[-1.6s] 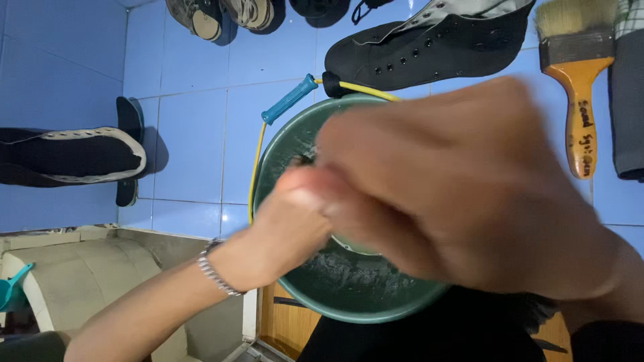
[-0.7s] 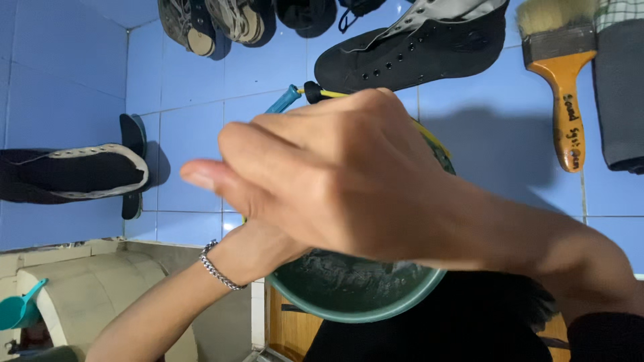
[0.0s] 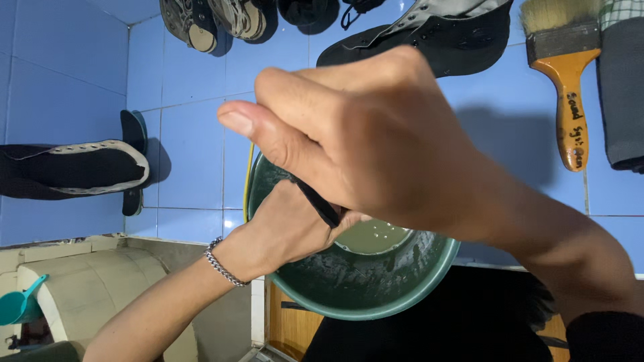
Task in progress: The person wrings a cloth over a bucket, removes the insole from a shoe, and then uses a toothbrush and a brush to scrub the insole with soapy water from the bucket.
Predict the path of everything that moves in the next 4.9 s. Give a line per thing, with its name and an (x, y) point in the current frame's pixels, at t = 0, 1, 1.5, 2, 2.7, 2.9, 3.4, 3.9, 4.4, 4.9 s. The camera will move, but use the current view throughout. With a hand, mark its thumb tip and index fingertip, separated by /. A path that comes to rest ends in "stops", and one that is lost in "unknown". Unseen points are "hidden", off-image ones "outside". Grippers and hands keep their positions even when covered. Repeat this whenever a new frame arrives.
wet black cloth strip (bunched laces): (318, 203) (257, 207) (219, 210) (267, 220) (319, 230) (318, 220) (318, 220) (318, 219) (317, 224) (317, 229)
left hand: (359, 211)/(349, 197) (298, 183)/(308, 192) (312, 266)/(263, 223) (333, 279)/(335, 170) (318, 219)/(327, 216) (332, 211)/(329, 214) (326, 251)/(324, 148) (321, 217)/(320, 228) (337, 253)/(312, 189) (330, 220)/(314, 220)
right hand: (236, 118)/(330, 142) (233, 179)/(298, 178) (238, 202)/(311, 198) (257, 244)/(298, 223) (226, 192)/(309, 183) (236, 167)/(290, 153) (265, 244)/(278, 216) (247, 168)/(335, 173) (266, 216)/(321, 209) (283, 196)/(346, 202)

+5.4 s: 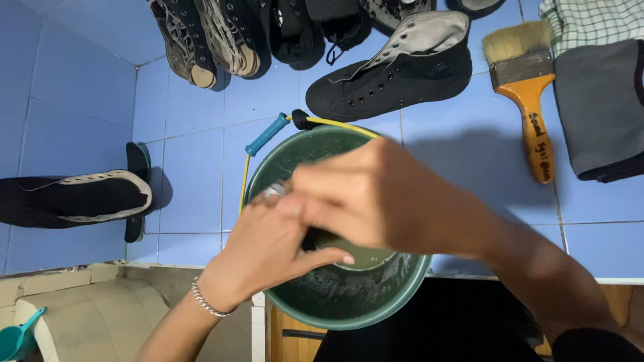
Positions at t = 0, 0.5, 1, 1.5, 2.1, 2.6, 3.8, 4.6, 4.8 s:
wet black cloth strip (bunched laces): (310, 239) (307, 196) (323, 164) (305, 177) (279, 196) (319, 155) hidden (311, 221) (305, 209)
left hand: (351, 264)/(317, 207) (324, 219)/(314, 214) (329, 226)/(314, 222) (204, 195)/(300, 134) (263, 180)/(275, 231) (295, 194)/(279, 243) (316, 229)/(314, 170) (314, 226)/(340, 192) (310, 219)/(324, 190)
right hand: (290, 209)/(329, 210) (300, 154)/(333, 190) (339, 94)/(360, 136) (271, 213)/(311, 203) (282, 161)/(313, 191) (343, 90)/(383, 148) (269, 252)/(278, 220) (287, 168)/(330, 185) (297, 167)/(333, 188)

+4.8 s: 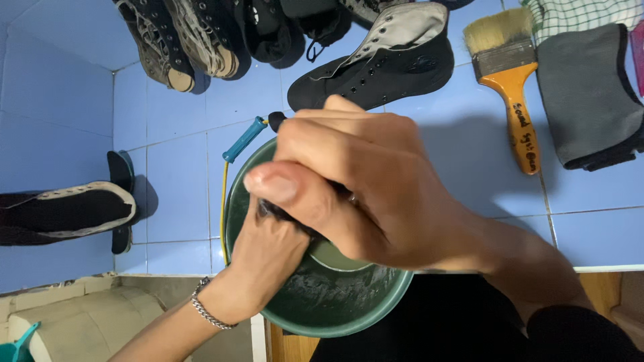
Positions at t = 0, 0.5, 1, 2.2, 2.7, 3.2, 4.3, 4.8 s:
wet black cloth strip (bunched laces): (287, 216) (296, 211) (306, 205) (316, 196) hidden hidden (302, 212) hidden
left hand: (297, 223)/(310, 193) (291, 240)/(306, 185) (326, 239)/(306, 225) (336, 236)/(321, 212) (336, 262)/(310, 201) (317, 229)/(315, 191) (335, 237)/(303, 244) (332, 293)/(310, 196)
right hand: (259, 184)/(305, 200) (241, 268)/(274, 241) (283, 154)/(318, 158) (297, 144)/(338, 153) (270, 179)/(307, 180) (249, 239)/(297, 220) (271, 168)/(301, 166) (255, 254)/(299, 228)

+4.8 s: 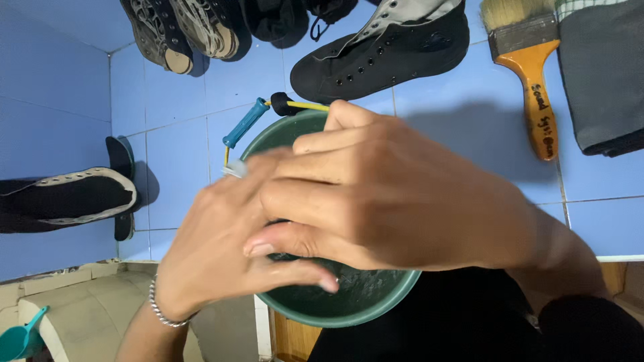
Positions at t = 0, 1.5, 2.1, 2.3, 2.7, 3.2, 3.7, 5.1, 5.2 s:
wet black cloth strip (bunched laces): hidden (317, 204) (315, 211) (314, 213) (312, 218) hidden hidden hidden hidden
left hand: (338, 286)/(315, 185) (340, 236)/(301, 253) (329, 234)/(309, 194) (324, 226)/(317, 146) (332, 228)/(304, 230) (341, 248)/(303, 219) (316, 222)/(315, 200) (305, 215)/(311, 206) (311, 217)/(308, 220)
right hand: (257, 249)/(304, 221) (282, 211)/(328, 184) (238, 235)/(298, 208) (234, 280)/(266, 237) (238, 199)/(295, 164) (270, 182)/(335, 169) (242, 254)/(279, 210) (247, 236)/(297, 200) (246, 224)/(312, 194)

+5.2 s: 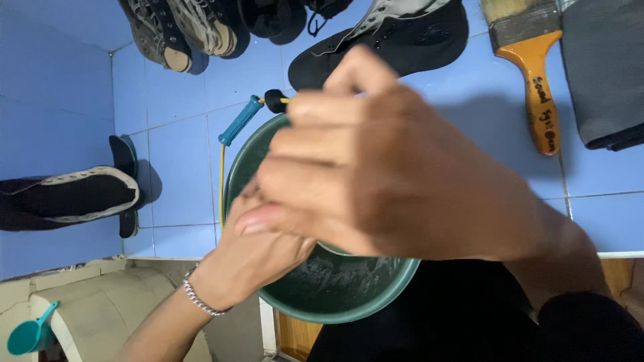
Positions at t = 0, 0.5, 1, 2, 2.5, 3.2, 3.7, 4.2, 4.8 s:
wet black cloth strip (bunched laces): hidden (312, 219) (319, 211) (341, 181) (352, 170) (369, 151) (319, 191) (292, 213) (371, 140)
left hand: (308, 214)/(305, 217) (340, 216)/(326, 211) (341, 261)/(306, 196) (335, 226)/(310, 214) (279, 217)/(267, 229) (324, 214)/(313, 197) (323, 271)/(295, 207) (316, 219)/(283, 221) (320, 229)/(291, 219)
right hand: (235, 223)/(301, 192) (242, 194)/(300, 175) (256, 233)/(302, 204) (241, 213)/(295, 189) (210, 253)/(258, 219) (232, 211)/(274, 184) (239, 256)/(275, 231) (253, 184)/(294, 160) (254, 197)/(299, 177)

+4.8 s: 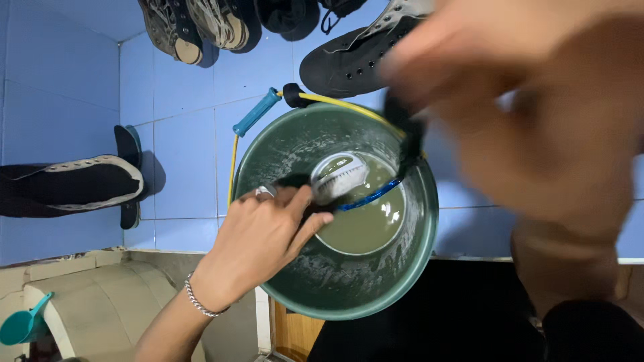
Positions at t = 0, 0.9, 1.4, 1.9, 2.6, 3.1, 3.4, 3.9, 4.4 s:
wet black cloth strip (bunched laces): (406, 131) (344, 154) (302, 227) (317, 215) (304, 226) (228, 184) (138, 217) (263, 200) (248, 197)
left hand: (330, 224)/(300, 213) (328, 216)/(323, 183) (354, 251)/(327, 169) (342, 215)/(301, 233) (359, 241)/(336, 178) (266, 218)/(301, 224) (163, 274)/(266, 234) (264, 238)/(271, 214) (263, 258)/(202, 215)
right hand: (287, 182)/(330, 165) (295, 150)/(335, 136) (285, 208)/(318, 175) (273, 189)/(328, 164) (291, 195)/(336, 175) (288, 225)/(252, 104) (288, 247)/(300, 227) (321, 133)/(364, 156) (296, 225)/(341, 224)

